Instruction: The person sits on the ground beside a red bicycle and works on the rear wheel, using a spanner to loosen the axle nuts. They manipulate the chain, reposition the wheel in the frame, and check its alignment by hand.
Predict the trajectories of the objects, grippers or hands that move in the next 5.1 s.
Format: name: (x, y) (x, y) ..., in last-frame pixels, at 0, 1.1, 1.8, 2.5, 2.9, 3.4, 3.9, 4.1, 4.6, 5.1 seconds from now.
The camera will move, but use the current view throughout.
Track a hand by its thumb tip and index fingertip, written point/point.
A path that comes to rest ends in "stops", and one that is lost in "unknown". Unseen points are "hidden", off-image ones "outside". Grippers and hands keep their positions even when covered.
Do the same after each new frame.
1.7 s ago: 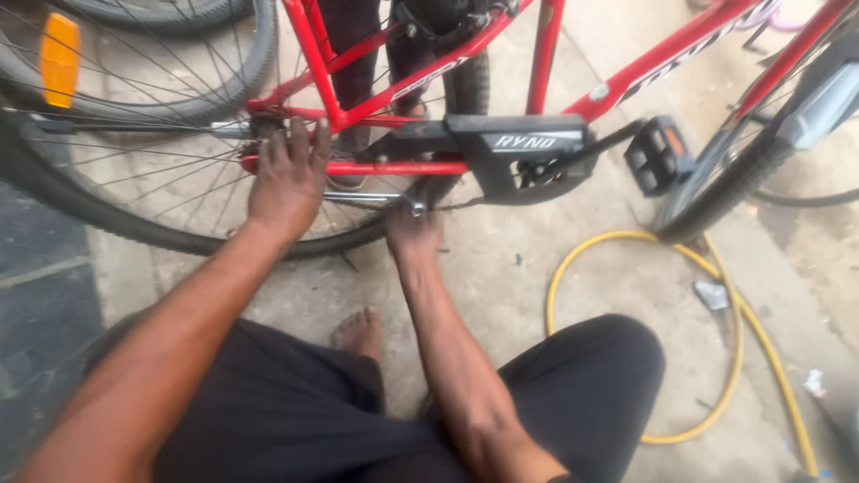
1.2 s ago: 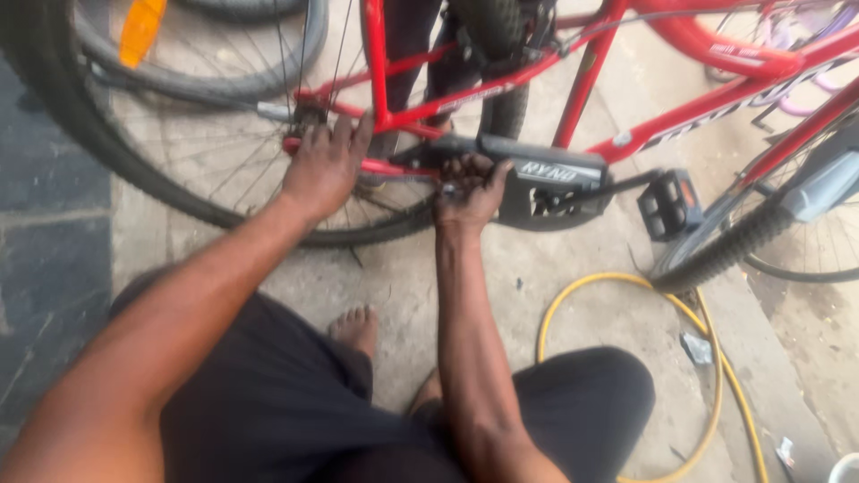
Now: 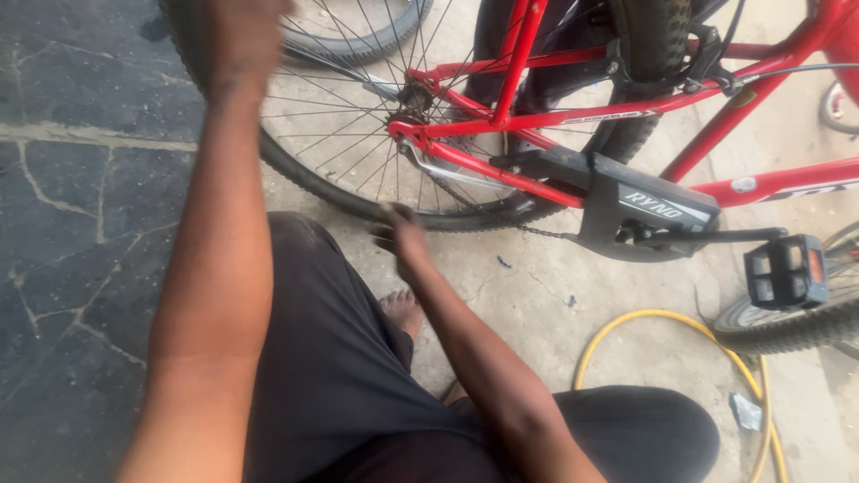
silver ring spanner: (454, 174) (500, 317) (537, 338) stops
bicycle chain: (530, 229) (530, 229) (464, 201) (457, 194) (478, 181) (473, 179) (475, 182) (479, 192) (481, 198) (479, 183)
right hand: (383, 202)/(382, 198) (512, 279)/(517, 287) (477, 262)/(475, 266) (466, 263)/(466, 266) (459, 259)/(460, 260) (432, 189)/(434, 169) (448, 141)/(445, 128) (449, 135)/(440, 124) (447, 134)/(437, 114) (445, 186)/(434, 170)

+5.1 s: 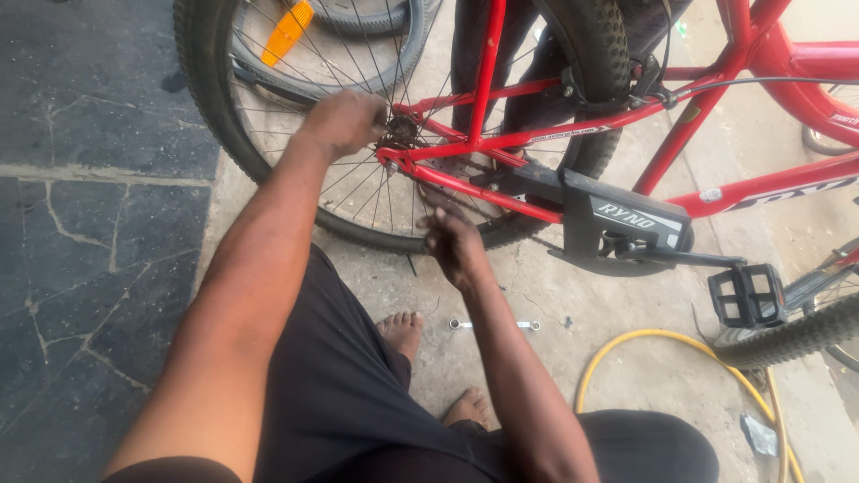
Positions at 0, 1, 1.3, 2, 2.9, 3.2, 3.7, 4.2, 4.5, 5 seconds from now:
bicycle chain: (476, 211) (466, 212) (477, 219) (494, 215) (502, 234) (500, 218) (474, 205) (482, 213) (472, 211) (481, 213)
left hand: (384, 133)/(379, 121) (377, 133)/(378, 132) (375, 129)/(373, 129) (376, 129)/(373, 126) (403, 141)/(398, 125) (386, 135)/(371, 126) (388, 133)/(377, 120) (382, 137)/(374, 130) (388, 131)/(381, 123) (371, 147)/(370, 132)
right hand: (439, 209)/(429, 197) (460, 224)/(450, 207) (462, 149)/(431, 140) (451, 140)/(437, 151) (458, 129)/(425, 132) (452, 161)/(439, 158) (515, 239)/(510, 226) (593, 271)/(594, 252) (611, 259)/(610, 244) (798, 288)/(842, 281)

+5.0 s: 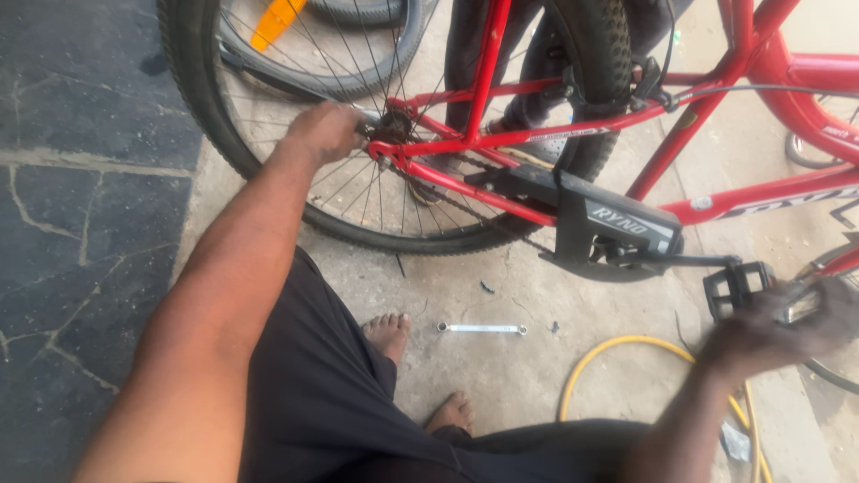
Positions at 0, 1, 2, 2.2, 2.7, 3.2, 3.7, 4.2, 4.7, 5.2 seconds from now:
black bicycle pedal: (740, 291) (611, 253) (534, 320) (531, 321) (538, 313) (534, 313) (541, 315) (653, 325) (684, 316) (678, 313)
left hand: (362, 142)/(362, 126) (360, 131)/(349, 114) (371, 143)/(365, 121) (376, 124)/(364, 102) (387, 139)/(385, 129) (394, 136)/(382, 117) (406, 133)/(386, 110) (377, 118)/(367, 104) (383, 130)/(372, 112) (439, 192)/(434, 203)
right hand: (776, 294)/(816, 287) (586, 265)/(608, 236) (523, 330)/(526, 316) (514, 337)/(526, 316) (512, 325)/(524, 311) (507, 327)/(516, 318) (510, 322)/(528, 308) (624, 311)/(656, 312) (644, 309)/(670, 314) (665, 315)/(687, 318)

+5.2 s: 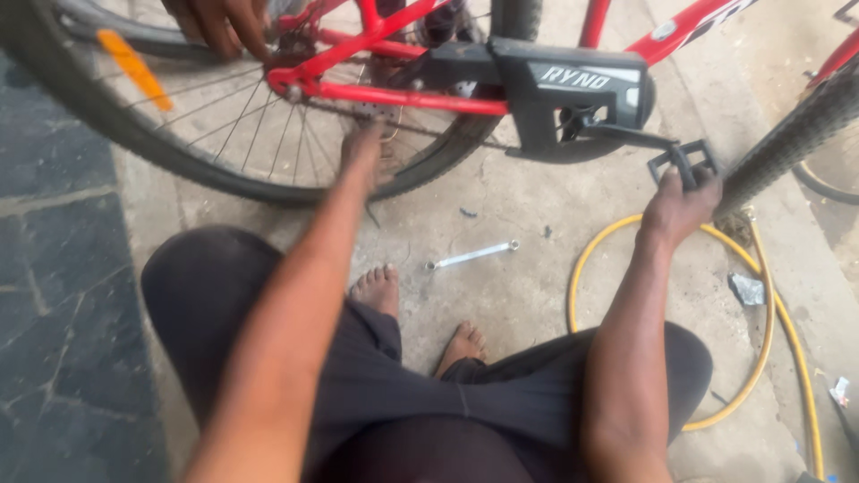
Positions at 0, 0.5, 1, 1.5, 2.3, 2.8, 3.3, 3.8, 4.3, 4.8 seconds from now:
left hand: (389, 113)/(390, 128) (368, 118)/(376, 120) (352, 115)/(367, 119) (326, 101)/(352, 112) (299, 98)/(328, 100) (265, 91)/(324, 97) (272, 81)/(321, 88) (271, 78)/(322, 90) (269, 66)/(315, 74) (272, 52)/(307, 57)
right hand: (674, 174)/(700, 170) (686, 188)/(717, 181) (684, 187)/(712, 183) (696, 183)/(709, 175) (688, 179)/(714, 178) (714, 169)/(717, 177) (701, 167)/(711, 173) (702, 170)/(714, 165) (701, 169)/(719, 164) (683, 176)/(701, 178)

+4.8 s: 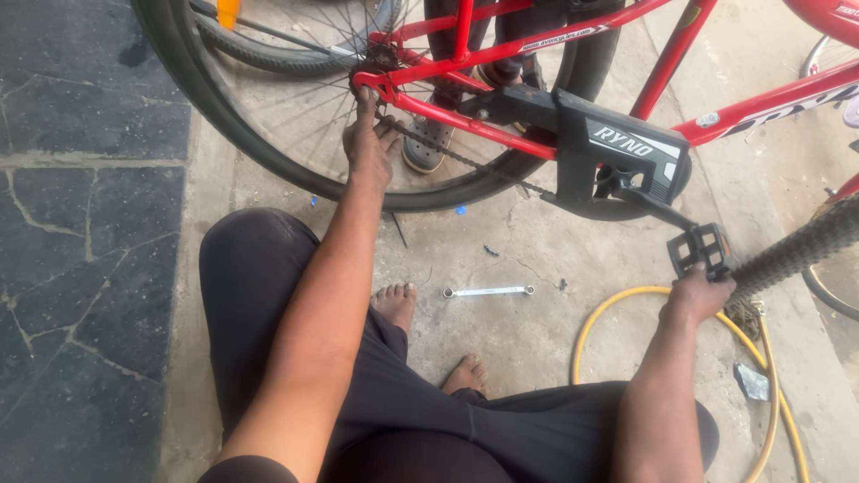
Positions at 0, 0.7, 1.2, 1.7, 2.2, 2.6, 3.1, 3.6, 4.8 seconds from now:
bicycle chain: (463, 158) (464, 153) (464, 165) (467, 180) (481, 176) (477, 193) (437, 203) (441, 225) (457, 228)
black bicycle pedal: (698, 254) (658, 267) (620, 272) (561, 273) (594, 276) (581, 278) (562, 272) (632, 293) (648, 237)
left hand: (361, 77)/(384, 88) (368, 72)/(345, 94) (350, 60)/(337, 56) (399, 67)/(395, 60) (422, 137)/(411, 132) (433, 143)/(422, 168) (381, 151)/(376, 171) (431, 216)/(432, 232) (446, 215)/(454, 213)
right hand: (701, 258)/(718, 264) (656, 267)/(664, 276) (608, 275)/(631, 289) (549, 276)/(555, 293) (578, 277)/(599, 284) (564, 267)/(576, 277) (540, 256)/(550, 266) (625, 261)/(642, 268) (476, 223)/(473, 214)

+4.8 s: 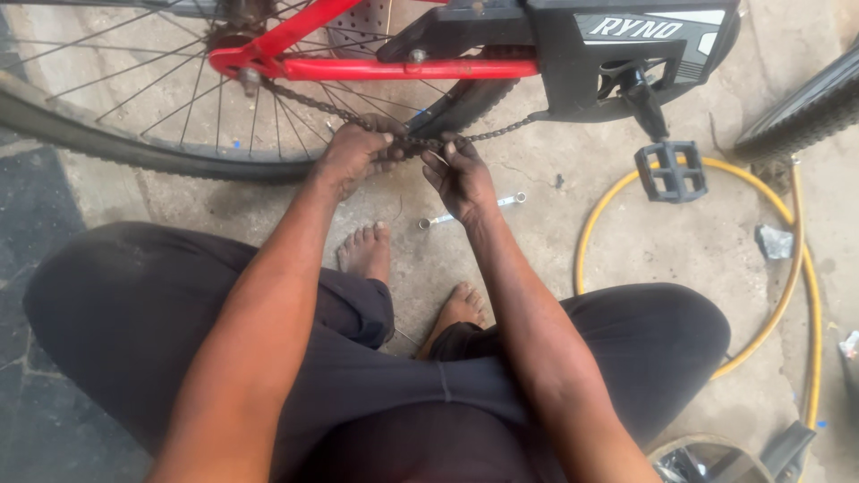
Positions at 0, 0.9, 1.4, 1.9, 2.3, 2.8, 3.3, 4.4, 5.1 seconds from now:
bicycle chain: (419, 142) (414, 125) (417, 126) (401, 117) (406, 145) (386, 140) (399, 138) (418, 155) (421, 151)
left hand: (401, 129)/(412, 122) (374, 120)/(388, 111) (374, 123)/(386, 110) (345, 113)/(353, 103) (344, 119)/(356, 120) (276, 81)/(276, 78) (308, 92)/(305, 82) (398, 121)/(406, 147) (398, 126)/(418, 132)
right hand: (443, 129)/(437, 116) (464, 119)/(460, 108) (479, 121)/(460, 108) (469, 103)/(451, 112) (465, 114)/(457, 117) (454, 113)/(442, 115) (470, 111)/(457, 113) (434, 133)/(441, 122) (421, 155)/(432, 149)

